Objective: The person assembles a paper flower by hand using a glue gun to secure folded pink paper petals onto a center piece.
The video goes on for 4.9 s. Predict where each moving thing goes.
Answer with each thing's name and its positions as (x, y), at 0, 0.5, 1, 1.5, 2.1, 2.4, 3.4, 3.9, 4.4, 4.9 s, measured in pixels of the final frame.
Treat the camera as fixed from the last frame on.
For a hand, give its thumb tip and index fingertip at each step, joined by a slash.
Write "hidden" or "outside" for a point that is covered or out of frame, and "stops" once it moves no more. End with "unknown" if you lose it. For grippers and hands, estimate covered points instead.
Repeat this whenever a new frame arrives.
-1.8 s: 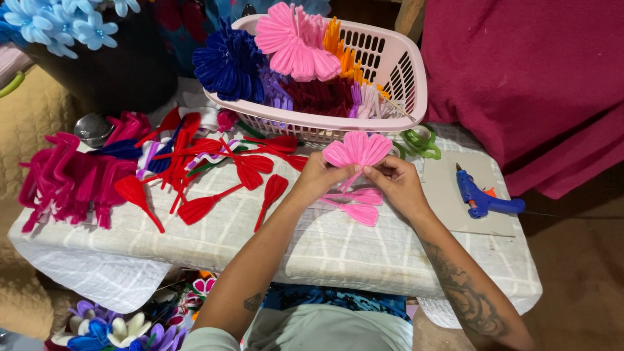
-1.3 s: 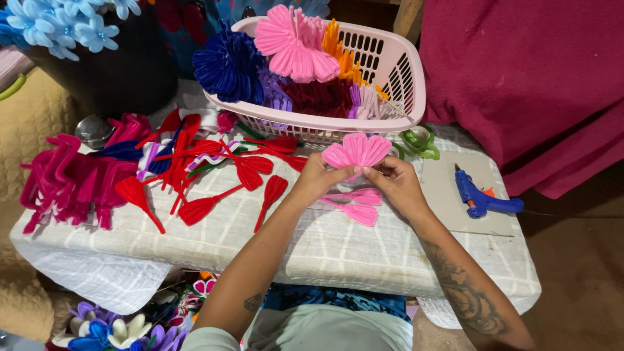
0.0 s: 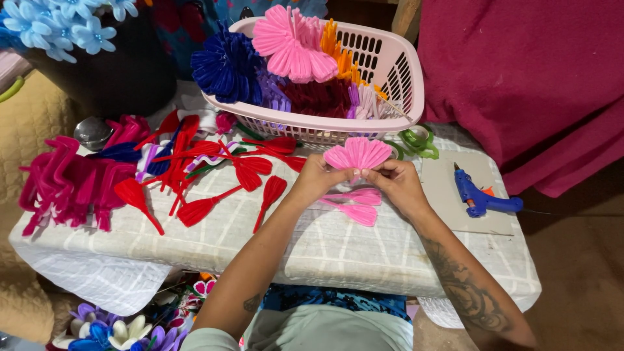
pink fan-shaped partial flower: (357, 156) (357, 150) (347, 161) (345, 169) (348, 175) (348, 174) (387, 157) (386, 159) (351, 178) (353, 184)
left hand: (360, 174)/(355, 167) (361, 171)/(355, 158) (352, 163)/(348, 158) (355, 165)/(352, 159) (362, 174)/(356, 170) (363, 172)/(356, 172) (336, 148)/(335, 161) (343, 151)/(346, 144) (362, 177)/(361, 169) (370, 190)/(366, 182)
right hand: (362, 171)/(364, 172) (356, 173)/(357, 164) (363, 172)/(359, 168) (369, 170)/(366, 162) (366, 177)/(369, 169) (366, 178)/(369, 172) (413, 160)/(413, 156) (412, 162)/(412, 157) (372, 179)/(373, 173) (372, 183)/(373, 177)

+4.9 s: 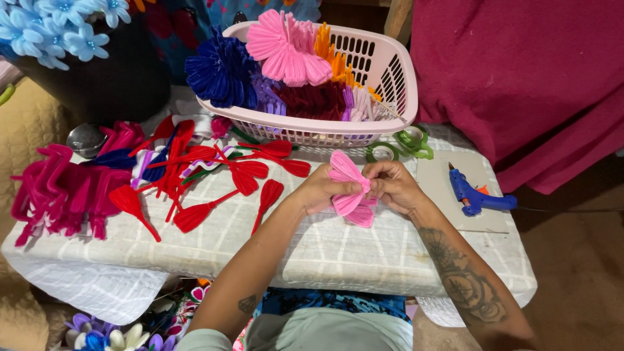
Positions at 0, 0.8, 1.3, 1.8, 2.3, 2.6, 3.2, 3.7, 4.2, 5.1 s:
pink fan-shaped partial flower: (349, 183) (345, 181) (351, 184) (380, 184) (402, 189) stops
blue glue gun: (472, 195) (470, 197) (480, 192) (505, 173) (487, 174) (474, 175) (468, 175) (469, 175) (472, 176) (477, 178)
left hand: (366, 189)/(361, 181) (349, 163)/(349, 165) (353, 168)/(351, 148) (371, 173)/(369, 169) (392, 182)/(386, 175) (393, 187)/(386, 182) stops
right hand: (367, 182)/(368, 176) (486, 200)/(469, 179) (480, 207)/(482, 185) (497, 188)/(489, 182) (484, 186)/(474, 186) (472, 188)/(467, 194) (465, 187)/(465, 199) (466, 187)/(468, 202) (469, 188)/(472, 201) (475, 189)/(480, 205)

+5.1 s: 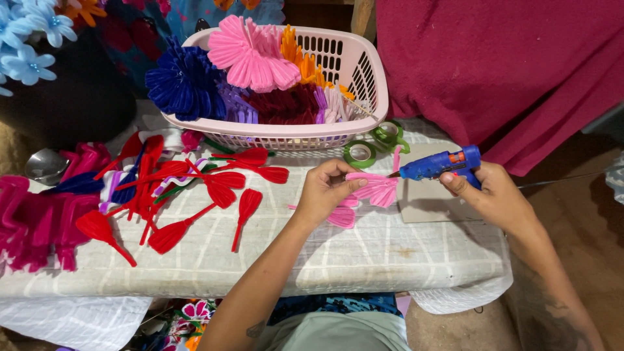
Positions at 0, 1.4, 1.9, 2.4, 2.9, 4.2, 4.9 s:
pink fan-shaped partial flower: (374, 187) (327, 178) (292, 169) (270, 168) (291, 174) (311, 179) (312, 180)
blue glue gun: (447, 166) (444, 191) (440, 187) stops
pink petal with stem: (348, 202) (348, 202) (332, 201) (337, 162) (337, 191) (326, 164) (325, 164)
left hand: (365, 183)/(357, 179) (319, 158)/(317, 146) (288, 140)/(285, 129) (264, 148)/(264, 127) (291, 157)/(290, 136) (321, 169)/(316, 161) (323, 170)/(319, 162)
right hand: (446, 177)/(453, 191) (465, 208)/(449, 176) (349, 204)/(339, 190) (348, 169)/(349, 158) (356, 198)/(350, 186) (338, 164)/(337, 158) (336, 166)/(337, 160)

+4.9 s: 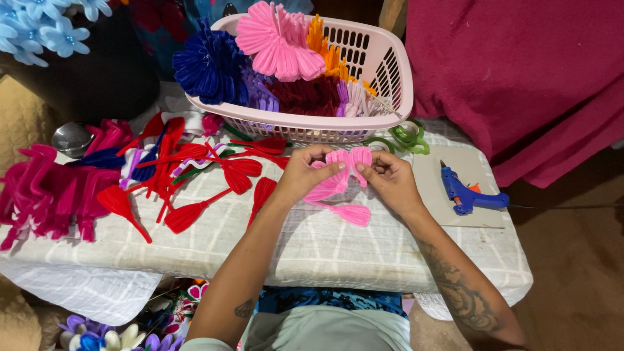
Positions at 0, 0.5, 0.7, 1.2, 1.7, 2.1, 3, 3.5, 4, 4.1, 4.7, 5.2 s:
pink fan-shaped partial flower: (332, 176) (333, 176) (334, 176) (333, 176) (333, 176) (333, 174) (333, 172) (337, 161) stops

